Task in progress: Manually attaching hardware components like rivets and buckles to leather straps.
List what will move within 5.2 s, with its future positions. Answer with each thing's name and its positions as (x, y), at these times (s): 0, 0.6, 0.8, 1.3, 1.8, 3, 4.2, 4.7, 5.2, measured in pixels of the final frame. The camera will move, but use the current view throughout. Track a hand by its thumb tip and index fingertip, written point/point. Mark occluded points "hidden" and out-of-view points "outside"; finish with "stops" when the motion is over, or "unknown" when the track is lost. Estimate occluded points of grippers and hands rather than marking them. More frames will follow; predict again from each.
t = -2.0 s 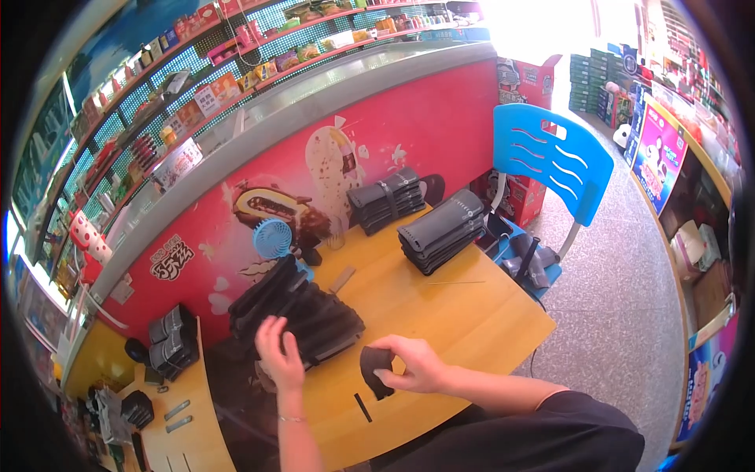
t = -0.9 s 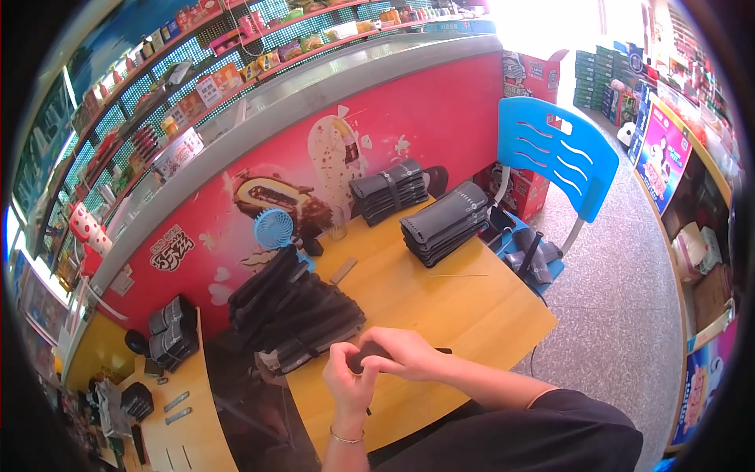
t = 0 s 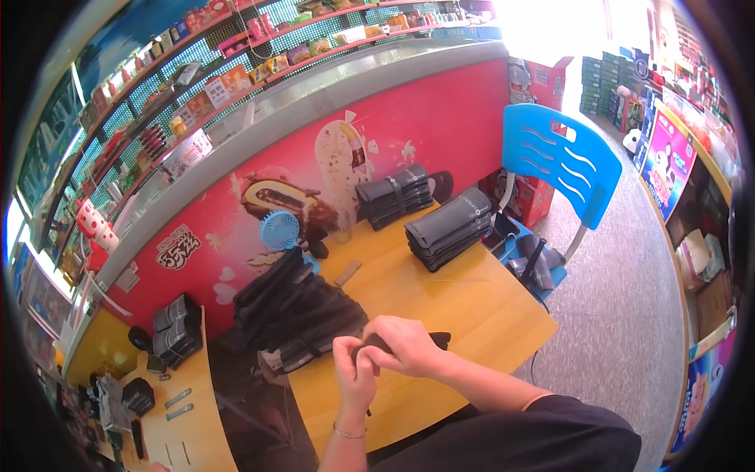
bunch of black and gray straps: (377, 343) (378, 347) (378, 343) (395, 344) (429, 336) (480, 339) (480, 338) (472, 343) (407, 369)
gray strap with white logo: hidden hidden hidden hidden (368, 355) (293, 325) (288, 316) stops
left hand: (368, 344)/(363, 339) (365, 347)/(363, 334) (362, 341)/(363, 330) (373, 338)/(368, 327) (318, 348)/(322, 346) (259, 274)/(264, 296) (344, 344)/(317, 309) (330, 354)/(313, 319) (421, 383)/(413, 365)
right hand: (369, 347)/(375, 332) (360, 348)/(375, 343) (359, 341)/(375, 339) (374, 340)/(394, 338) (450, 299)/(454, 315) (489, 272)/(485, 285) (488, 273)/(484, 287) (477, 278)/(473, 291) (393, 323)/(392, 330)

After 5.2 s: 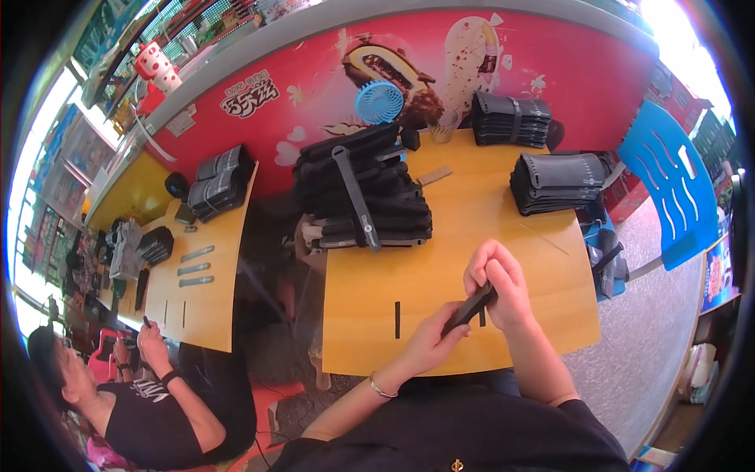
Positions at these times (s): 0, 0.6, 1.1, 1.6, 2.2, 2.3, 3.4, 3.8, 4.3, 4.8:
bunch of black and gray straps: (470, 309) (438, 300) (376, 306) (420, 298) (344, 333) (346, 329) (406, 306) (420, 302) stops
left hand: (470, 327)/(469, 304) (436, 338)/(425, 316) (419, 328)/(411, 304) (444, 345)/(433, 329) (399, 351)/(387, 338) (399, 350)/(388, 336) (414, 338)/(417, 319) (426, 338)/(426, 321) stops
right hand: (489, 254)/(481, 260) (493, 289)/(486, 274) (437, 343)/(429, 325) (450, 352)/(449, 323) (488, 307)/(484, 297) (492, 302)/(487, 292) (520, 283)/(516, 271) (522, 274)/(519, 266) stops

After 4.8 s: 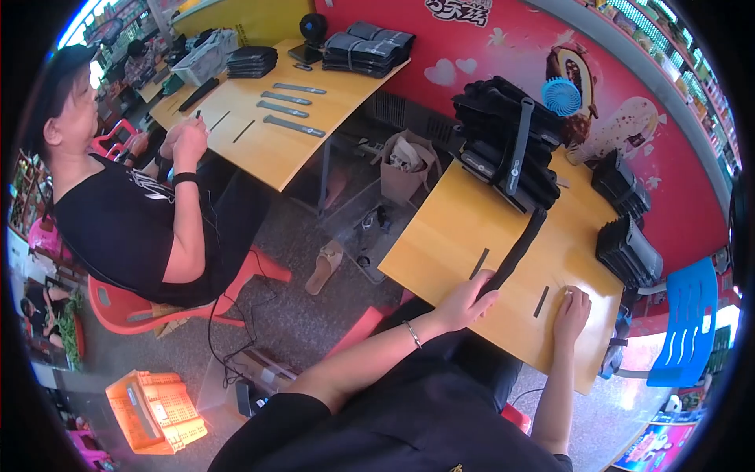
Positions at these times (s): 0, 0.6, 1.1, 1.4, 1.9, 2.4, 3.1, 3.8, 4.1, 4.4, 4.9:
bunch of black and gray straps: (516, 254) (523, 268) (562, 284) (555, 283) (541, 290) (564, 279) (548, 257) (565, 255) (547, 284) (550, 290) (541, 235)
gray strap with white logo: (519, 145) (519, 145) (519, 145) (519, 145) (512, 138) (516, 227) (539, 247) (529, 174) (529, 139) stops
left hand: (501, 291)/(504, 273) (506, 297)/(507, 283) (534, 306)/(537, 290) (529, 146)/(519, 133) (532, 117)/(524, 108) (527, 238)/(529, 233) (539, 272)/(553, 247) (533, 206)/(529, 193) (534, 163)/(525, 134) (541, 254)/(551, 218) (520, 260)/(525, 247)
right hand: (576, 294)/(576, 286) (577, 297)/(581, 287) (553, 284)/(554, 271) (550, 303)/(561, 295) (541, 310)/(552, 303) (548, 288)/(556, 274) (525, 252)/(533, 240) (549, 250)/(554, 254) (545, 285)/(543, 278) (558, 292)/(548, 284) (556, 281)/(570, 268)

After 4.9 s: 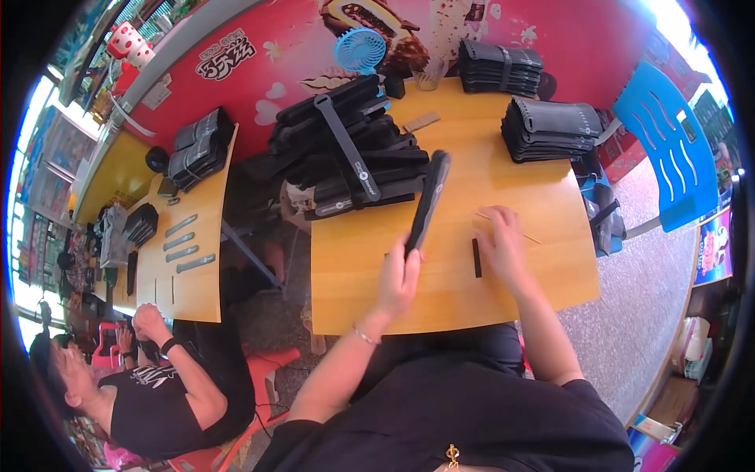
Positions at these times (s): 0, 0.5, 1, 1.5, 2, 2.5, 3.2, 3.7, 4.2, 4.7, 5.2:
bunch of black and gray straps: (426, 209) (410, 153) (354, 196) (342, 235) (335, 274) (345, 292) (328, 232) (353, 212) (352, 234) (389, 232) (430, 229)
thin wooden skewer: (510, 229) (493, 228) (434, 248) (418, 262) (426, 262) (418, 259) (403, 263) (411, 278) (419, 294) (428, 311) (455, 288)
single gray strap with white logo: hidden hidden hidden hidden hidden hidden hidden hidden (409, 272) (430, 313) (448, 293)
left hand: (420, 250)/(419, 232) (399, 194)/(394, 174) (385, 232)/(389, 207) (397, 255)/(383, 227) (410, 262)/(384, 239) (406, 260)/(385, 236) (411, 258)/(372, 225) (420, 265)/(389, 221) (421, 287)/(412, 262) (428, 299)/(432, 275) (426, 293)/(446, 288)
right hand: (480, 230)/(485, 209) (501, 227)/(507, 223) (458, 255)/(446, 240) (449, 270)/(431, 252) (448, 269)/(433, 247) (434, 268)/(420, 247) (423, 268)/(413, 252) (434, 250)/(424, 244) (452, 257)/(437, 241) (440, 303)/(430, 289) (456, 282)/(448, 276)

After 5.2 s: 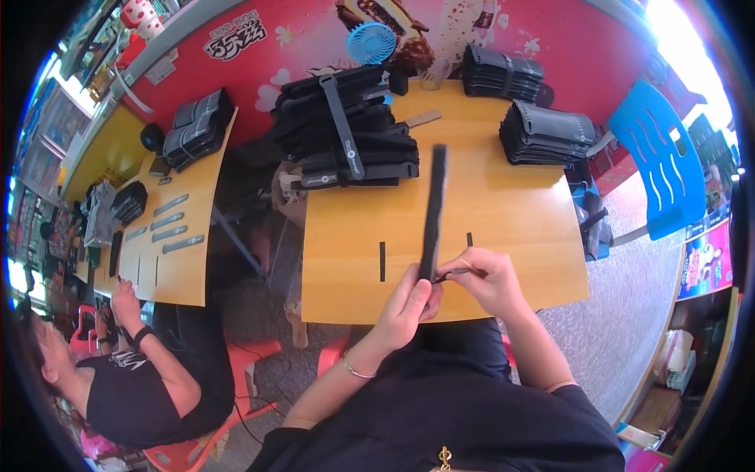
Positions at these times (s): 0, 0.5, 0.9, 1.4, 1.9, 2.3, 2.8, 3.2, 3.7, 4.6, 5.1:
bunch of black and gray straps: (433, 215) (409, 282) (319, 268) (345, 225) (334, 232) (329, 239) (325, 248) (351, 316) (352, 317) (335, 222) (342, 200)
thin wooden skewer: (458, 270) hidden hidden hidden (427, 255) (423, 262) (420, 260) (411, 262) (408, 253) (392, 252) (390, 245)
single gray strap with white logo: (452, 274) (479, 235) (526, 177) (480, 176) (481, 168) stops
left hand: (426, 277)/(444, 275) (372, 311)/(384, 321) (295, 310)/(316, 317) (358, 272)/(383, 262) (400, 251)/(396, 232) (399, 253)/(391, 233) (402, 256)/(389, 236) (405, 258)/(387, 246) (407, 259)/(390, 245) (392, 251)/(381, 226) (405, 250)/(381, 209)
right hand: (455, 270)/(447, 263) (517, 205)/(512, 203) (571, 178)/(568, 170) (492, 224)/(492, 206) (449, 252)/(437, 236) (433, 265)/(425, 243) (430, 263)/(422, 244) (419, 262)/(415, 243) (419, 257)/(422, 225) (417, 257)/(412, 238) (418, 250)/(414, 243)

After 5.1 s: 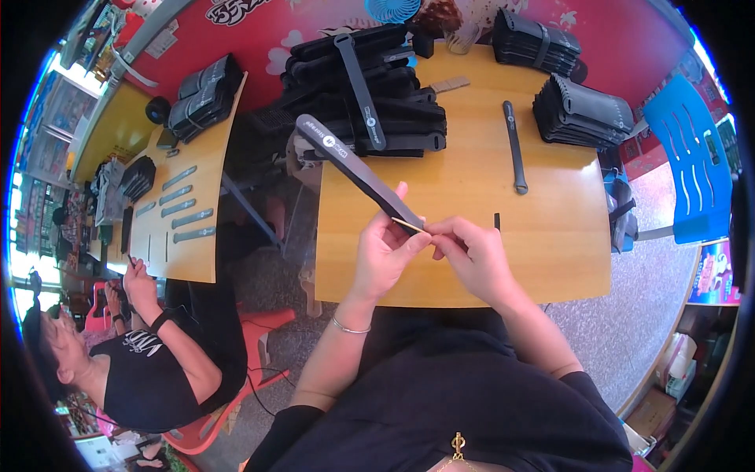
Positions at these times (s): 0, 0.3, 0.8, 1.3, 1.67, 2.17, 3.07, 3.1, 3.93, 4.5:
bunch of black and gray straps: (360, 175) (356, 171) (367, 192) (379, 201) (363, 199) (393, 198) (465, 212) (464, 213) (373, 241) (381, 233)
thin wooden skewer: (412, 227) (408, 226) (408, 242) (408, 247) (465, 245) (461, 236) (491, 196) (490, 196) (499, 146) hidden
single gray strap with white logo: hidden hidden hidden hidden hidden hidden (473, 226) (473, 225) (486, 132) (482, 153)
left hand: (429, 233)/(404, 185) (428, 237)/(404, 182) (424, 258)/(416, 204) (422, 274)/(424, 234) (422, 254)/(416, 219) (440, 261)/(441, 220) (442, 270)/(458, 254) (440, 274)/(456, 258) (359, 282)/(377, 279) (371, 272)/(391, 270)
right hand: (443, 233)/(438, 226) (437, 236)/(428, 227) (441, 240)/(435, 231) (449, 242)/(444, 234) (470, 263)/(468, 234) (446, 257)/(441, 244) (491, 197)/(490, 202) (496, 191)/(496, 196) (519, 152)/(518, 145) (522, 175)/(523, 163)

